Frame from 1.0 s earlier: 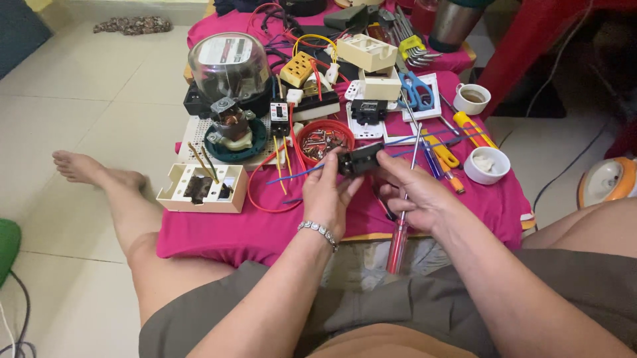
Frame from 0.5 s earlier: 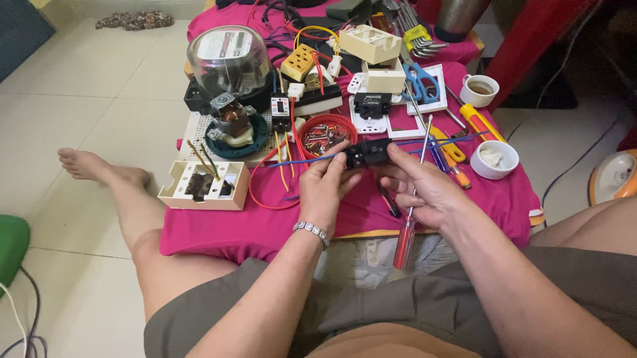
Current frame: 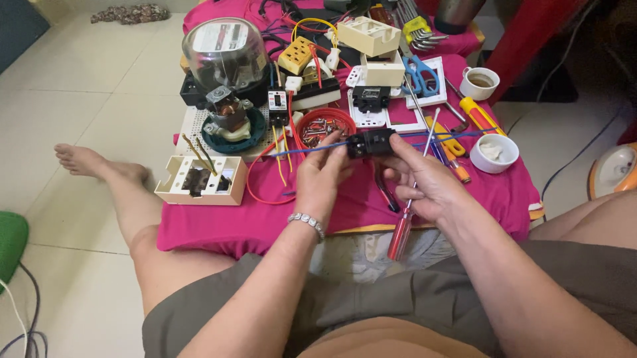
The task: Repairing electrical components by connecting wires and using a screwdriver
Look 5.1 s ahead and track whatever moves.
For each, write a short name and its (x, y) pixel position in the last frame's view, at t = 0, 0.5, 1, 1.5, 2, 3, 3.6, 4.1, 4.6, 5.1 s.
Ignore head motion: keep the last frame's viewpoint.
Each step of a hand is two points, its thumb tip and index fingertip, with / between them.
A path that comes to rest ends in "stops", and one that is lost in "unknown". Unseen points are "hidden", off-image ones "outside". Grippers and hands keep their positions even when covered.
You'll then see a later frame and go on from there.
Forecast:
black circuit breaker with blue wires: (371, 143) (381, 145) (380, 144) (379, 146) (378, 145) (375, 142) (368, 148) (360, 152) (356, 153) (353, 156)
red-handled screwdriver: (409, 203) (414, 203) (415, 202) (413, 204) (413, 204) (410, 202) (408, 205) (403, 207) (399, 209) (395, 210)
short blue wire: hidden (333, 178) (328, 161) (338, 161) (337, 159) (317, 160) (308, 171) (300, 172) stops
left hand: (340, 149)/(336, 133) (335, 184)/(331, 179) (334, 165)/(337, 159) (337, 164)/(342, 161) (339, 160)/(341, 159) (347, 171)/(344, 151) (332, 151)/(342, 160) (327, 154)/(338, 156) (331, 158)/(338, 169) (328, 160)/(330, 166)
right hand: (391, 133)/(388, 150) (398, 135)/(399, 152) (399, 133)/(396, 152) (402, 137)/(394, 152) (397, 136)/(392, 152) (398, 135)/(395, 152) (388, 137)/(384, 154) (379, 143)/(379, 159) (375, 145)/(377, 161) (368, 147)/(371, 161)

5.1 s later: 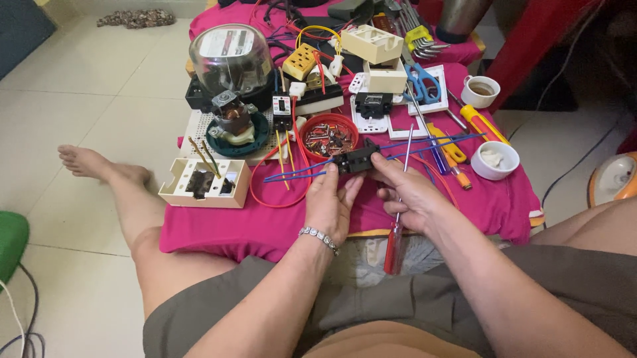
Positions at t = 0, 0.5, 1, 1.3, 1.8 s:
red-handled screwdriver: (398, 215) (407, 218) (399, 222) (405, 225) (417, 215)
left hand: (331, 164)/(333, 170) (327, 157)/(332, 161) (327, 156)/(323, 154) (317, 155)/(322, 156) (324, 156)/(325, 156)
right hand: (372, 152)/(374, 165) (387, 191)/(385, 205) (407, 235)/(397, 227) (414, 250)/(398, 214) (425, 236)/(411, 211)

